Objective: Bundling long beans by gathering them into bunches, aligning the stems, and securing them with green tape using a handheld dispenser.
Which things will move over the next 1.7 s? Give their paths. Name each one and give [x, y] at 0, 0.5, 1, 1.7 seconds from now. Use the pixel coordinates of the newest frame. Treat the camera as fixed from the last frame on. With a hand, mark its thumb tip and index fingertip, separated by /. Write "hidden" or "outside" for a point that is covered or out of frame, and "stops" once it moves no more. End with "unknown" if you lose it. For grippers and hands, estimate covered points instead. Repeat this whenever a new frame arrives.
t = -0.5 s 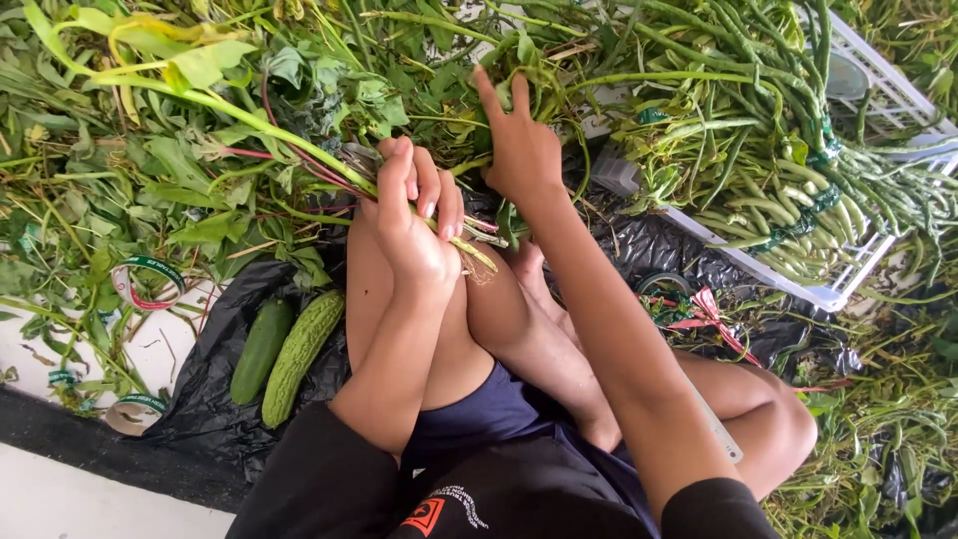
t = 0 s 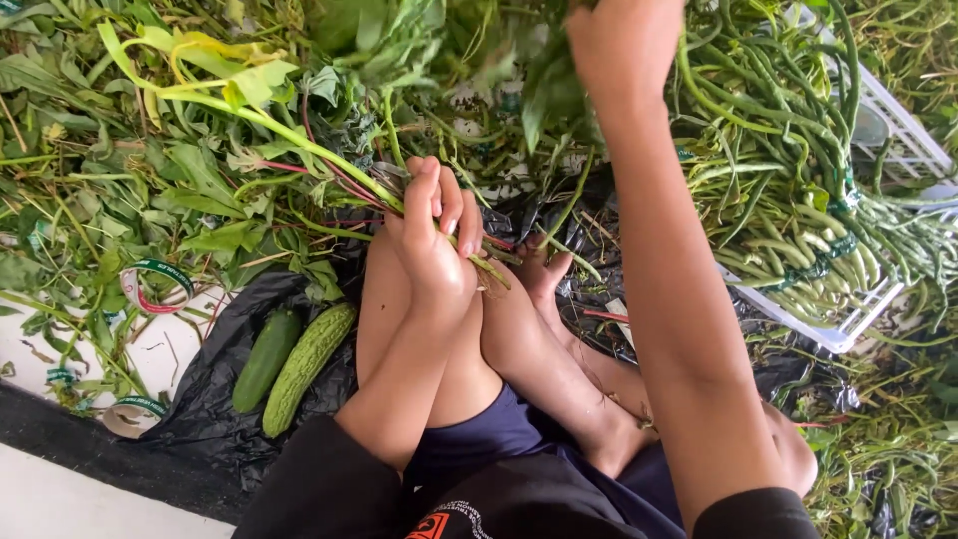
bunch of green and red leafy stems: [332, 162] [325, 160] [325, 164] [361, 172]
tangled clump of leafy greens: [539, 63] [554, 94] [523, 93] [561, 139]
left hand: [431, 165]/[428, 223] [424, 161]/[426, 221] [415, 164]/[425, 173] [451, 177]/[452, 232]
right hand: [579, 58]/[565, 2] [527, 140]/[531, 130] [487, 146]/[492, 130] [542, 202]/[563, 186]

